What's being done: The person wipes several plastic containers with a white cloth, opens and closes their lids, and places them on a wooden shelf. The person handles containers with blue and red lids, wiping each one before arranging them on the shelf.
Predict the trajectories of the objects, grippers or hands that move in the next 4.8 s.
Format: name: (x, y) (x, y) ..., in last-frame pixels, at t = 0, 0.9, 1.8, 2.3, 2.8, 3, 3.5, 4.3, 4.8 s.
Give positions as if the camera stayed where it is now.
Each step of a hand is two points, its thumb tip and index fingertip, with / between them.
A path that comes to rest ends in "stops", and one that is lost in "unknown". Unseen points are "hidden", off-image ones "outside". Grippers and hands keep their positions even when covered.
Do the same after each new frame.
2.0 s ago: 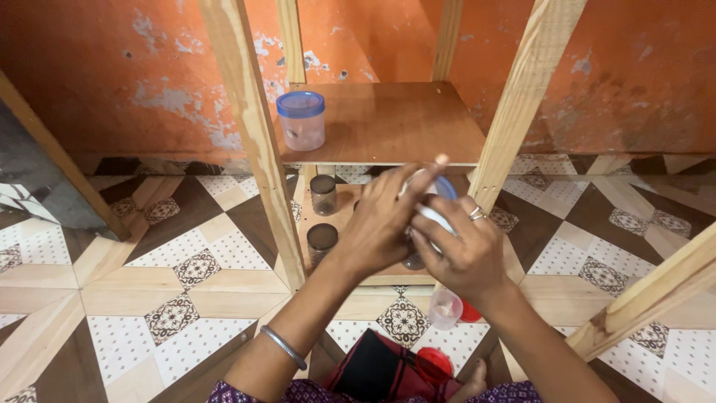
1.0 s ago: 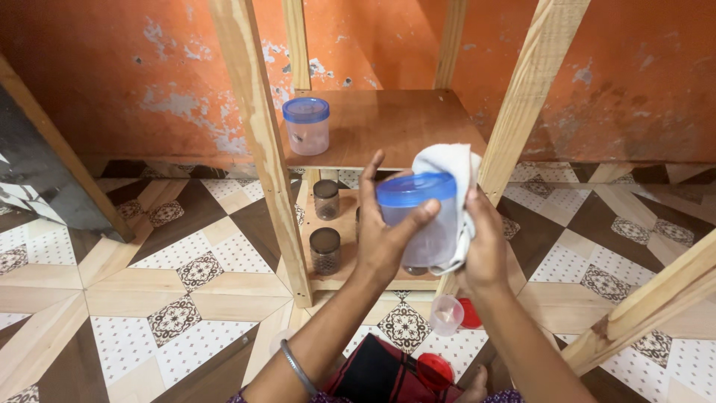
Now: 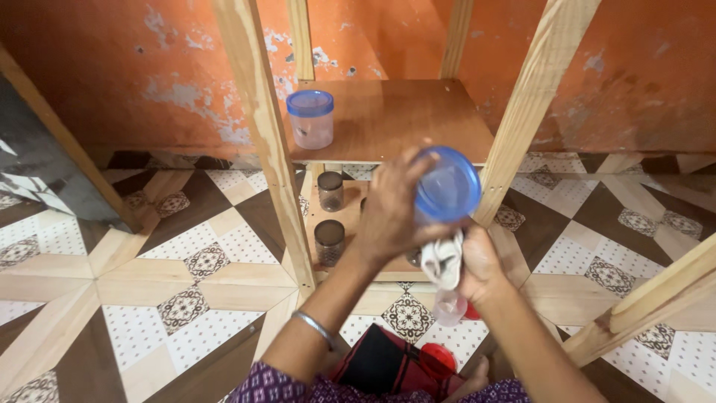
clear container with blue lid: (443, 193) (435, 118) (442, 126) stops
white cloth: (443, 260) (469, 100) (484, 306) (434, 347) (400, 339) (397, 341) (408, 333) (428, 328) (420, 322)
clear plastic container: (280, 338) (280, 338) (280, 338) (280, 338) (304, 327) (313, 322) (349, 302) (346, 304) (366, 271)
clear plastic container: (449, 309) (449, 309) (449, 309) (439, 307) (389, 309) (383, 308) (383, 303) (383, 303) hidden
red plastic lid: (472, 311) (472, 311) (472, 311) (472, 311) (472, 311) (472, 311) (472, 311) (446, 312) (394, 308)
left hand: (461, 228)/(429, 156) (452, 135)/(416, 75) (389, 193)/(378, 170) (305, 344)/(298, 310) (298, 345)/(279, 323) (324, 338)/(307, 308) (360, 329)/(347, 289) (361, 334)/(334, 287) (376, 307)/(348, 258)
right hand: (456, 208)/(429, 205) (490, 112)/(469, 93) (506, 284)/(497, 292) (429, 328)/(435, 312) (398, 320)/(397, 311) (394, 326)/(391, 302) (405, 315)/(401, 302) (435, 303)/(437, 298) (421, 290)/(414, 282)

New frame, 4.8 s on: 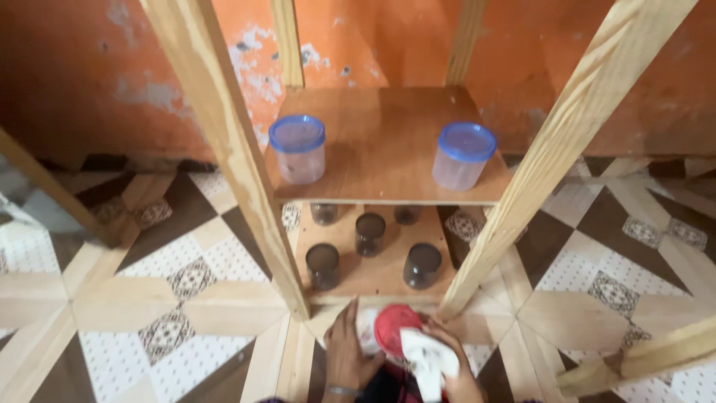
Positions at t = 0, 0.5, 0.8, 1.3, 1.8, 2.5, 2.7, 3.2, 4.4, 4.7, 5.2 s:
white cloth: (427, 360) (409, 354) (435, 388) (437, 391) outside (433, 400) (411, 388) outside (436, 361) (423, 393) (430, 400)
clear plastic container: (371, 330) (381, 328) (388, 338) (379, 352) (384, 358) (368, 351) (355, 342) (370, 340) (389, 320) (395, 332) (382, 341)
red plastic lid: (397, 328) (395, 315) (409, 331) (416, 357) (427, 351) (406, 348) (386, 351) (401, 358) (404, 321) (412, 358) (405, 370)
left hand: (381, 349)/(350, 296) (390, 357)/(386, 295) (407, 376)/(409, 317) (370, 339)/(368, 308) (393, 360)/(366, 320) (374, 352)/(348, 313) (345, 326)/(346, 303) (365, 323)/(362, 301) (354, 304)/(376, 293) (369, 311)/(389, 303) (398, 373)/(365, 308)
right hand: (429, 326)/(421, 314) (398, 326)/(410, 287) (395, 365)/(405, 295) (410, 393)/(414, 294) (432, 353)/(409, 314) (426, 336)/(397, 307) (396, 396)/(404, 303) (397, 389)/(417, 296) (431, 320)/(431, 265) (416, 355)/(420, 282) (424, 359)/(402, 296)

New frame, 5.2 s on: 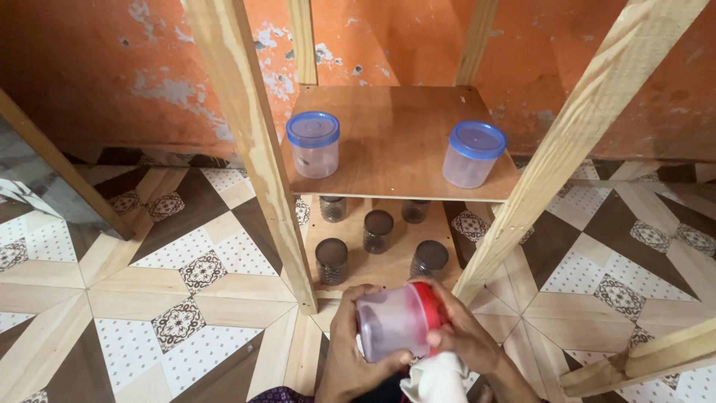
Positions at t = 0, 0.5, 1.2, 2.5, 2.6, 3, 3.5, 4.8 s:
white cloth: (436, 380) (428, 344) (474, 299) (404, 325) (401, 335) (421, 313) (433, 297) (435, 277)
clear plastic container: (390, 324) (353, 296) (381, 305) (404, 328) (401, 321) (407, 306) (412, 316) (410, 309)
red plastic lid: (427, 317) (433, 305) (430, 347) stops
left hand: (406, 353)/(374, 292) (318, 293)/(351, 285) (360, 313)/(369, 280) (410, 307)/(410, 288) (403, 307)/(404, 280) (379, 280)/(405, 286) (429, 343)/(407, 283) (415, 326)/(363, 264)
right hand: (431, 340)/(410, 283) (417, 315)/(436, 285) (500, 287)/(494, 276) (398, 368)/(388, 341) (393, 358)/(396, 324) (399, 316)/(421, 304) (424, 278)/(426, 289) (459, 289)/(443, 268)

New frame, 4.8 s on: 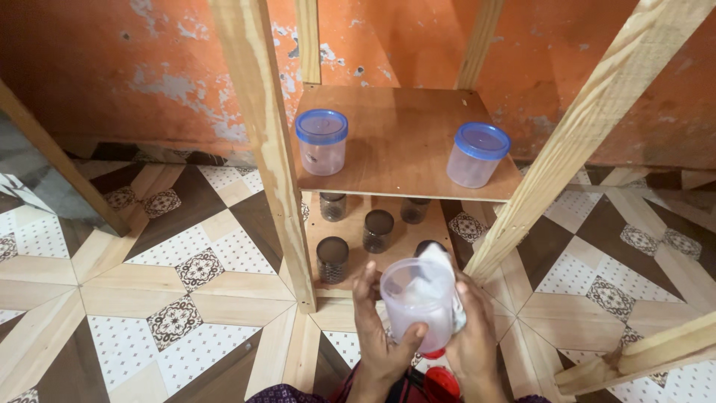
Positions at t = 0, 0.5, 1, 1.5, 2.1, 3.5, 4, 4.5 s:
white cloth: (441, 274) (424, 277) (425, 341) (429, 292) (448, 288) (453, 349) (449, 386) (465, 370)
clear plastic container: (418, 303) (414, 313) (410, 295) (402, 294) (416, 284) (428, 297) (414, 291) (396, 308)
red plastic lid: (433, 353) (433, 353) (433, 353) (433, 353) (433, 353) (433, 353) (435, 335) (451, 327)
left hand: (424, 320)/(372, 260) (448, 342)/(392, 280) (443, 318)/(375, 268) (414, 323)/(382, 252) (412, 306)/(412, 263) (444, 324)/(412, 279) (427, 314)/(399, 268) (408, 331)/(388, 284)
right hand: (464, 285)/(448, 266) (455, 290)/(430, 280) (438, 299)/(418, 294) (435, 302)/(425, 275) (436, 274)/(430, 258) (455, 321)/(454, 311) (437, 360)/(437, 352) (457, 333)/(454, 318)

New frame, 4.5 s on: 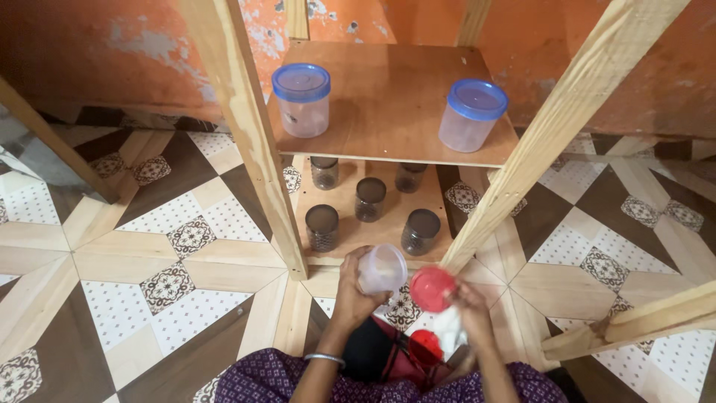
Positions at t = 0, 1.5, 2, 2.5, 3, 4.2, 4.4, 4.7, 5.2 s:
white cloth: (450, 330) (393, 250) (429, 236) (444, 246) hidden (419, 301) (418, 297) stops
clear plastic container: (380, 271) (365, 270) (392, 275) (344, 14) (326, 104) (306, 45) stops
clear plastic container: (385, 281) (385, 281) (385, 281) (385, 281) (385, 281) (386, 280) (387, 264) (377, 253) (368, 240)
red plastic lid: (433, 289) hidden (397, 247) outside (337, 74) (304, 19) stops
red plastic lid: (425, 346) (425, 346) (425, 346) hidden hidden (419, 265) (410, 251) (403, 245) (419, 236)
left hand: (392, 294)/(372, 247) (402, 293)/(381, 220) (425, 291)/(385, 199) (354, 29)/outside (336, 86)/(303, 71) (396, 298)/(372, 256) (397, 284)/(373, 225) (394, 281)/(380, 199) (396, 259)/(357, 207)
right hand: (443, 295)/(442, 280) (386, 242)/(380, 232) (437, 213)/(420, 210) (440, 230)/(433, 220) (433, 325)/(433, 300) (408, 265)/(426, 261) (400, 264)/(416, 240) (402, 272)/(410, 208) (413, 263)/(417, 197)

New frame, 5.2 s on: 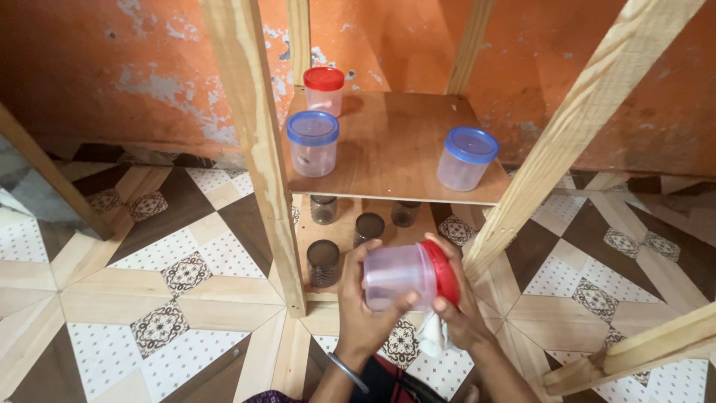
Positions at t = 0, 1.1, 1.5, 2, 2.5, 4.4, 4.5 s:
white cloth: (433, 334) (439, 301) (428, 297) (515, 244) (484, 175) hidden hidden
clear plastic container: (396, 278) (386, 264) (393, 254) (429, 201) (458, 227) (450, 116) (453, 110)
red plastic lid: (441, 274) (406, 243) (426, 246) (466, 193) (487, 213) (454, 94) (456, 89)
left hand: (416, 296)/(378, 246) (356, 242)/(388, 233) (392, 240)/(383, 232) (433, 241)/(400, 177) (470, 259)/(436, 201) (432, 110)/(444, 79) (452, 101)/(451, 75)
right hand: (433, 300)/(432, 237) (417, 280)/(419, 244) (424, 264)/(416, 216) (509, 165)/(500, 159) (470, 157)/(472, 157) (422, 287)/(424, 276) (431, 272)/(434, 263)

